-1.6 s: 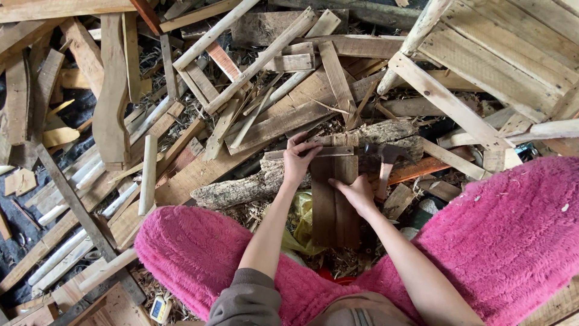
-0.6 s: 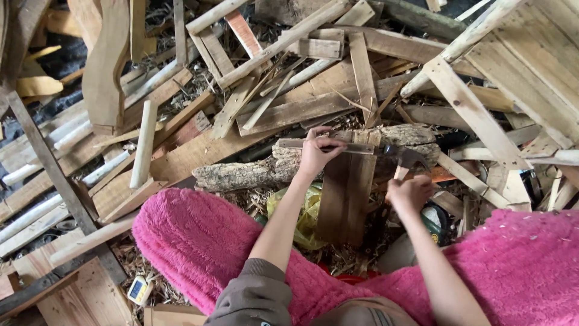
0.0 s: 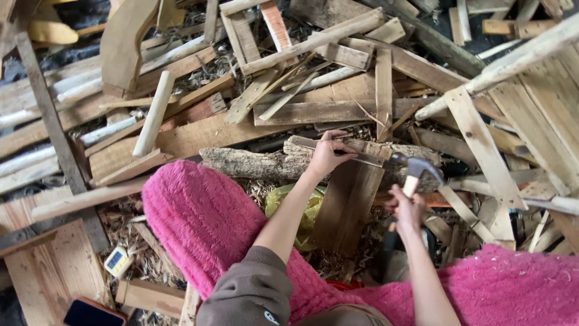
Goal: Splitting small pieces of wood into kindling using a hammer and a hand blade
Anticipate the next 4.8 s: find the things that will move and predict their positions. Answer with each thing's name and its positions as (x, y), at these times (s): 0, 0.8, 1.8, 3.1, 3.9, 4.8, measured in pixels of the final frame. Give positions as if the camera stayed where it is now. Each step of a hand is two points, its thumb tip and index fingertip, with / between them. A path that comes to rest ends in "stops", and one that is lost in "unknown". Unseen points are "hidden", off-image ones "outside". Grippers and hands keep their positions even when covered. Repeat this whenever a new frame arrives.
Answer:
claw hammer with black grip: (404, 201) (367, 209) (367, 204) (372, 204) (368, 206) (362, 205)
right hand: (394, 186)/(394, 191) (358, 187)/(366, 163) (361, 182)/(369, 160) (367, 178)/(379, 157) (365, 174)/(378, 155) (358, 174)/(361, 153)

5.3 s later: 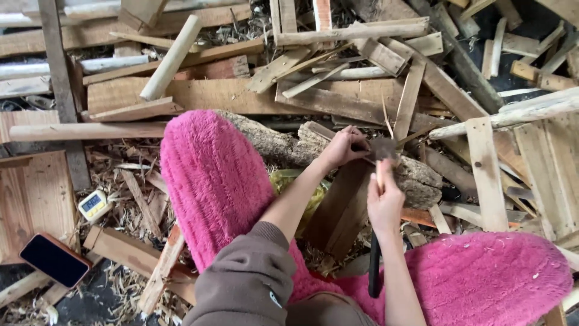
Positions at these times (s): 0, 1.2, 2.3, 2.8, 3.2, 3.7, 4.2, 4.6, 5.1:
claw hammer with black grip: (379, 206) (382, 202) (379, 216) (380, 217) (384, 217) (392, 212) (396, 203) (400, 203) (386, 217)
left hand: (367, 156)/(366, 148) (365, 153)/(365, 145) (345, 166)/(323, 169) (352, 149)/(339, 163) (360, 152)/(346, 164) (367, 153)/(345, 166) (363, 151)/(352, 169) (358, 152)/(351, 169) (353, 152)/(350, 168)
right hand: (375, 177)/(381, 161) (379, 174)/(392, 157) (379, 181)/(390, 161) (381, 183)/(390, 163) (381, 184)/(391, 163) (384, 178)/(390, 158) (389, 171)/(397, 149) (392, 170)/(399, 150) (379, 176)/(383, 158)

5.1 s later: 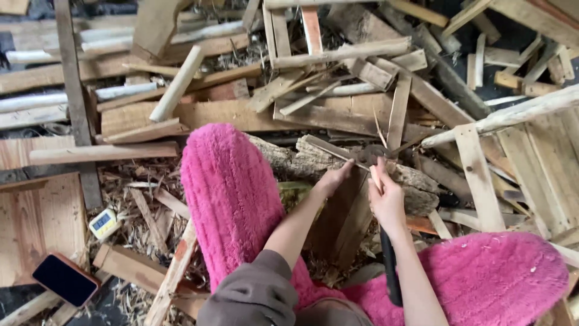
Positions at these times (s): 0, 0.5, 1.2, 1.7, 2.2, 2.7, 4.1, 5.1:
left hand: (351, 160)/(350, 175) (355, 161)/(350, 175) (351, 163)/(350, 172) (352, 188)/(344, 189) (353, 196)/(344, 190) (358, 197)/(349, 191) (363, 193)/(356, 191) (356, 198)/(347, 191)
right hand: (374, 178)/(377, 161) (378, 184)/(382, 167) (372, 187)/(380, 169) (383, 187)/(395, 166) (397, 185)/(416, 164) (376, 187)/(390, 165) (380, 184)/(390, 165) (384, 184)/(396, 167)

